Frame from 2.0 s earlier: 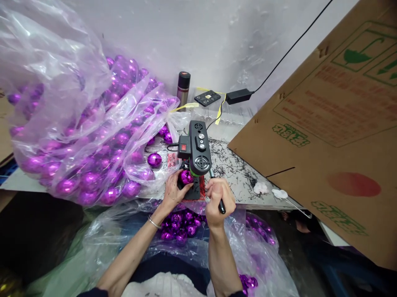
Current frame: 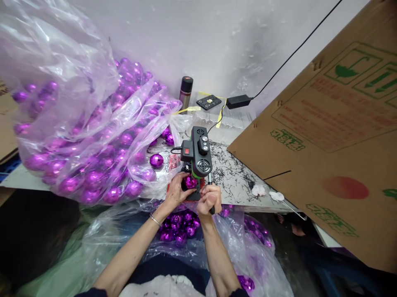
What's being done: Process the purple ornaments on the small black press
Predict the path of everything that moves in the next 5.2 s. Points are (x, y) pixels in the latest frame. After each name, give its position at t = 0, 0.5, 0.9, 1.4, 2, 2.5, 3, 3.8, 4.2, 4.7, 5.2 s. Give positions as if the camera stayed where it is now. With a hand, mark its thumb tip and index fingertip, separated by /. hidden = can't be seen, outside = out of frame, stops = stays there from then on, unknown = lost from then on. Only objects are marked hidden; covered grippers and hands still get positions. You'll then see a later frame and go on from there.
purple ball ornament: (190, 181) (187, 191) hidden hidden hidden hidden hidden hidden hidden hidden hidden
purple ball ornament: (156, 161) (156, 161) (157, 161) (161, 153) (180, 184) (190, 181) (190, 182) (190, 181) (191, 182) hidden hidden
black press lever: (212, 206) (222, 201) (215, 203) (216, 203) (223, 201) (222, 202) (213, 206) (212, 206) (220, 204) (216, 205) (215, 205)
left hand: (193, 188)/(188, 175) (190, 199)/(188, 185) (162, 164)/(159, 156) (168, 156)/(165, 145) (185, 188)/(178, 176) (192, 186)/(189, 173) (193, 187)/(188, 174) (194, 187)/(189, 174) (194, 187)/(190, 174) (168, 154)/(170, 147) (174, 145)/(170, 134)
right hand: (211, 196)/(200, 200) (219, 185)/(208, 197) (215, 189)/(204, 199) (214, 189)/(204, 199) (219, 183)/(209, 194) (217, 184)/(207, 194) (213, 196)/(202, 201) (212, 196)/(201, 200) (218, 187)/(206, 197) (216, 189)/(204, 199) (214, 191)/(204, 201)

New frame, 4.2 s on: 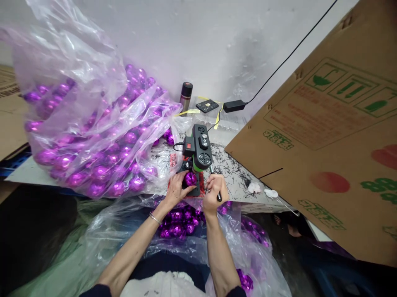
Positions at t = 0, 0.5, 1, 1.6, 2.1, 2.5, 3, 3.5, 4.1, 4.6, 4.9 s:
purple ball ornament: hidden hidden (170, 139) (171, 178) (185, 177) (190, 178) stops
left hand: (194, 184)/(189, 172) (169, 153)/(171, 146) (175, 144)/(171, 134) (169, 175)/(170, 174) (188, 182)/(182, 170) (193, 185)/(189, 171) stops
right hand: (217, 179)/(206, 189) (215, 181)/(204, 191) (213, 183)/(203, 193) (219, 174)/(208, 187) (218, 177)/(208, 188) (218, 177)/(207, 187) (216, 178)/(206, 189) (212, 187)/(202, 193) (211, 188)/(202, 193) (212, 189)/(202, 194) (214, 185)/(203, 194)

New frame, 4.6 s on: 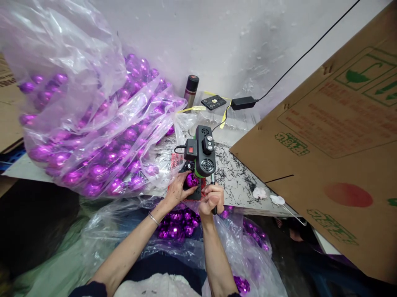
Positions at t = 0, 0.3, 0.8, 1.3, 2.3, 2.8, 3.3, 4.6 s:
purple ball ornament: hidden hidden hidden hidden (178, 179) (188, 177) (190, 180) (191, 180)
black press lever: (214, 206) (214, 204) (220, 202) (217, 201) (221, 201) (225, 200) (224, 203) (212, 206)
left hand: (195, 186)/(192, 173) (194, 185)/(192, 172) (190, 219)/(189, 195) (158, 145)/(159, 136) (178, 181)/(174, 173) (191, 184)/(185, 172) stops
right hand: (215, 196)/(203, 200) (217, 193)/(205, 200) (220, 188)/(207, 196) (216, 189)/(206, 197) (220, 187)/(208, 196) (225, 183)/(212, 195) (224, 185)/(210, 196) (211, 196)/(201, 199)

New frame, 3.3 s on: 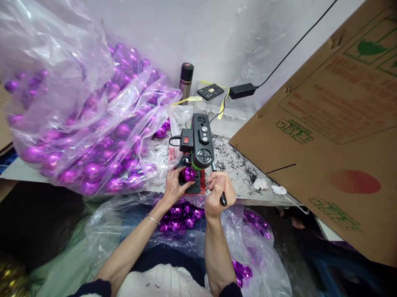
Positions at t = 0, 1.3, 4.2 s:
black press lever: (222, 196) (211, 199) (221, 186)
clear plastic bag with purple ornaments: (175, 229) (175, 229) (168, 245)
left hand: (192, 181)/(185, 169) (192, 180)/(185, 168) (162, 262)/(163, 253)
right hand: (220, 178)/(207, 190) (209, 189)/(199, 193) unknown

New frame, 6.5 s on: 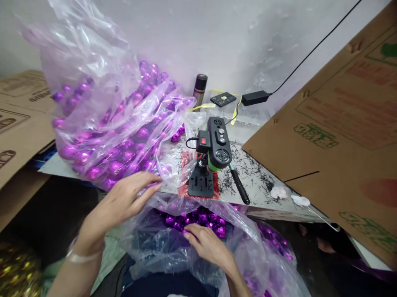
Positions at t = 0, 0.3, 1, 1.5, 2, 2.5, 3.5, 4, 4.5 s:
purple ball ornament: hidden hidden (166, 165) (191, 175) (200, 176) (203, 178) (203, 178) (203, 177) (196, 222)
black press lever: (240, 186) (240, 186) (240, 186) (240, 186) (240, 186) (242, 192) (229, 202) (237, 199) (236, 196)
left hand: (159, 184)/(160, 178) (179, 142)/(179, 136) (165, 159)/(165, 154) (195, 176)/(189, 167) (205, 183)/(198, 169) (206, 184)/(200, 169) (207, 184)/(201, 170) (206, 183)/(200, 169) (201, 234)/(201, 209)
right hand: (184, 231)/(180, 230) (176, 226)/(171, 221) (189, 228)/(183, 221) (195, 232)/(189, 224) (230, 229)/(223, 216) (226, 182)/(221, 178) (227, 191)/(217, 196) (232, 182)/(221, 193) (231, 181)/(221, 192)

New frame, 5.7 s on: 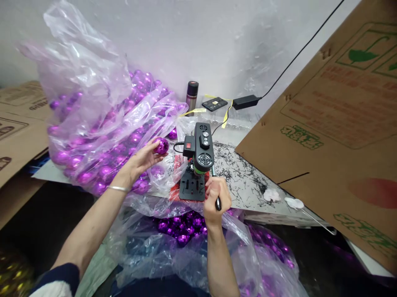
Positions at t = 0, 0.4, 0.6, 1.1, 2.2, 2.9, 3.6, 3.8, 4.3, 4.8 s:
purple ball ornament: (161, 147) (167, 177) (183, 185) (190, 177) (195, 183) (196, 183) (196, 183) (193, 218) hidden hidden
black press lever: (218, 200) (220, 199) (222, 197) (225, 194) (217, 208) (217, 208) (228, 196) (223, 199) (221, 202) (217, 201)
left hand: (164, 141)/(165, 139) (161, 173)/(168, 172) (184, 185)/(182, 178) (194, 183)/(188, 170) (198, 189)/(194, 174) (199, 189)/(194, 174) (197, 190)/(194, 175) (190, 228)/(197, 210) (171, 136)/(173, 135) (179, 130)/(175, 131)
right hand: (214, 183)/(204, 194) (215, 182)/(205, 195) (217, 180)/(207, 193) (220, 174)/(210, 189) (214, 192)/(203, 198) (214, 194)/(203, 199) (221, 177)/(210, 192) (219, 182)/(208, 193) (216, 184)/(207, 194) (214, 185)/(205, 196)

